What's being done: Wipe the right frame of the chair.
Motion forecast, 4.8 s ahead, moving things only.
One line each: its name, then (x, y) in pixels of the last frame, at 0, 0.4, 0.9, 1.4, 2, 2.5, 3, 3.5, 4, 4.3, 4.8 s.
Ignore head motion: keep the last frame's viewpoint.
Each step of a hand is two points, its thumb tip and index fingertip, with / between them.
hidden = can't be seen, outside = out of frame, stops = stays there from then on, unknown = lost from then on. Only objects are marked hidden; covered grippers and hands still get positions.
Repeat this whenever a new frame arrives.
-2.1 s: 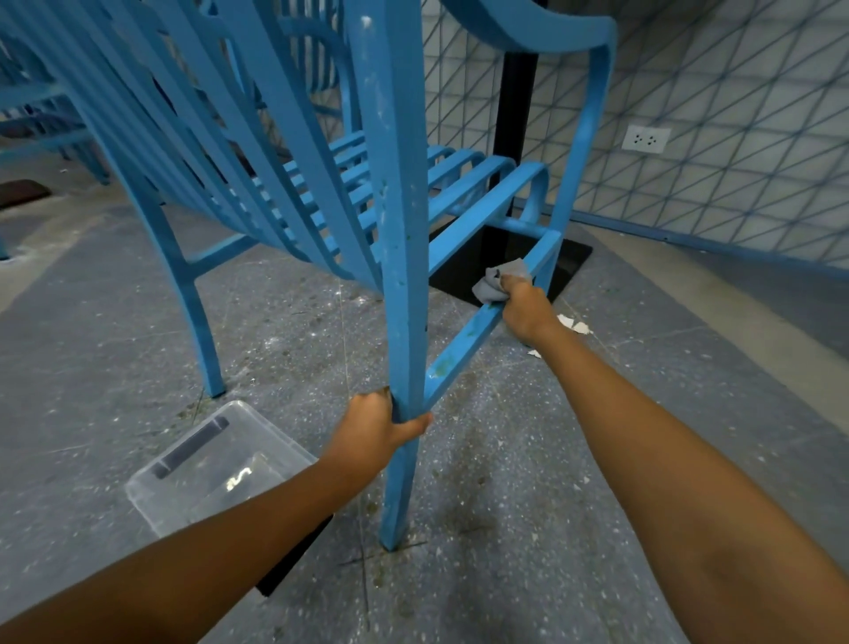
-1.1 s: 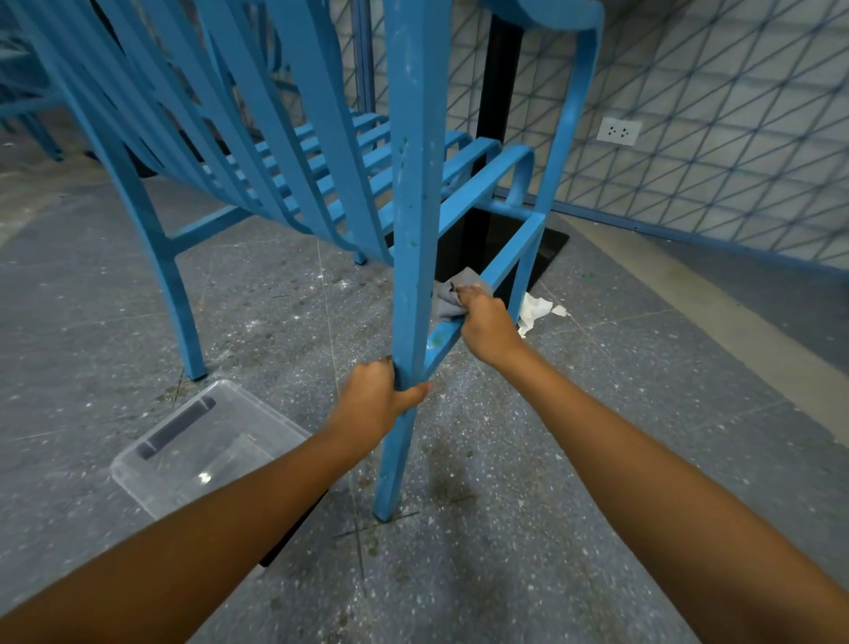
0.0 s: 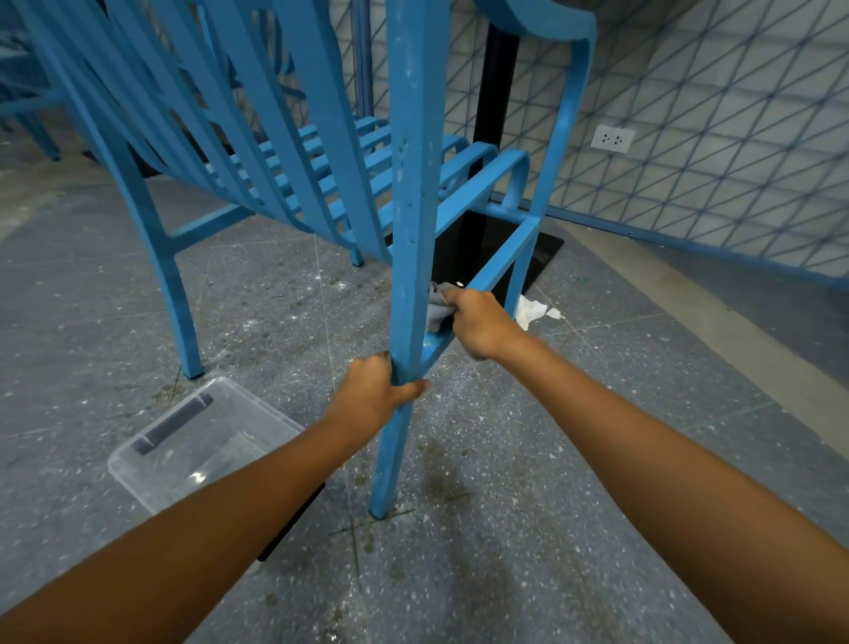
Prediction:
gray rag: (440, 305) (434, 338) (435, 338) (436, 359) (431, 416) (387, 352) (349, 37) outside (406, 88) (414, 133) (392, 227)
left hand: (429, 378)/(402, 363) (429, 379)/(404, 362) (437, 385)/(410, 363) (444, 397)/(412, 356) (418, 396)/(395, 337) (386, 352)/(378, 289) (357, 48)/outside outside (385, 100)/(391, 2) (398, 140)/(402, 55) (382, 227)/(390, 163)
right hand: (464, 312)/(437, 300) (454, 337)/(426, 336) (439, 348)/(407, 339) (447, 353)/(419, 358) (408, 381)/(399, 383) (457, 288)/(434, 320) (452, 369)/(421, 323) (447, 361)/(421, 322) (450, 362)/(418, 322) (454, 367)/(421, 323) (434, 365)/(420, 330)

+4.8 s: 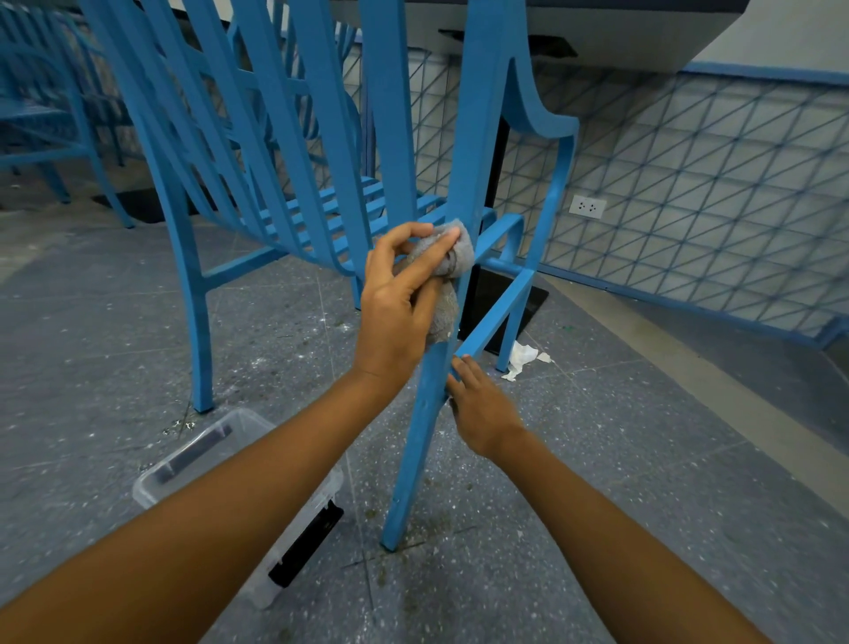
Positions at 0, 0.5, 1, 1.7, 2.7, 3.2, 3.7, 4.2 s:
gray rag: (443, 272) (447, 314) (440, 336) (421, 390) (417, 438) (400, 465) (404, 474) (395, 492)
left hand: (435, 272)/(445, 225) (442, 320)/(448, 281) (439, 340)/(446, 302) (419, 393)/(422, 354) (421, 443)/(425, 409) (412, 458)/(409, 445) (414, 469)/(414, 457) (402, 482)/(398, 477)
right hand: (453, 394)/(439, 363) (442, 400)/(432, 362) (442, 400)/(431, 360) (445, 403)/(433, 353) (437, 403)/(433, 356) stops

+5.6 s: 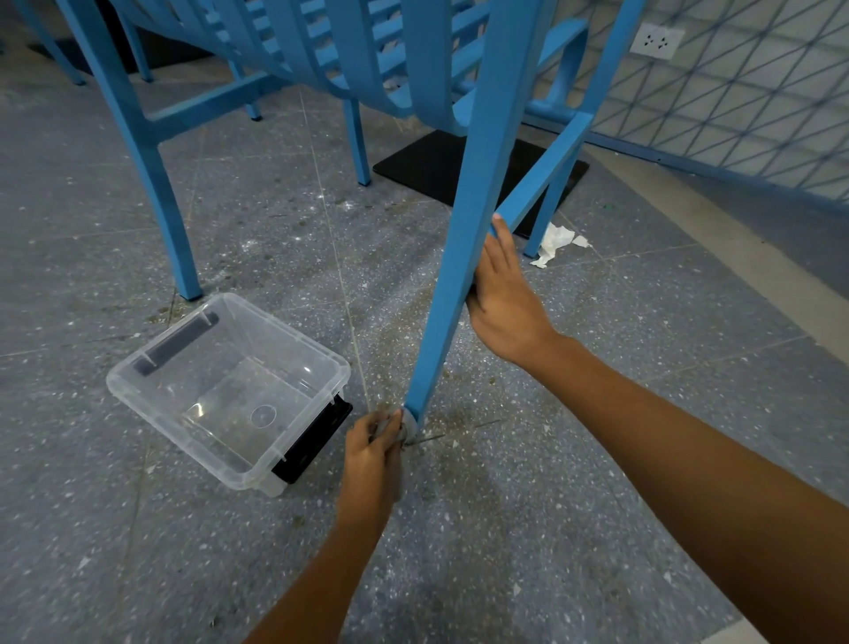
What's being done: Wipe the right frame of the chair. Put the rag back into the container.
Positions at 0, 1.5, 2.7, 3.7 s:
gray rag: (399, 433) (407, 466) (299, 392) (267, 413)
left hand: (401, 417)/(400, 413) (387, 428)/(394, 439) (308, 339)/(298, 342) (243, 384)/(247, 373)
right hand: (462, 282)/(459, 222) (459, 279)/(459, 222) (349, 401)/(351, 396) (275, 404)/(312, 392)

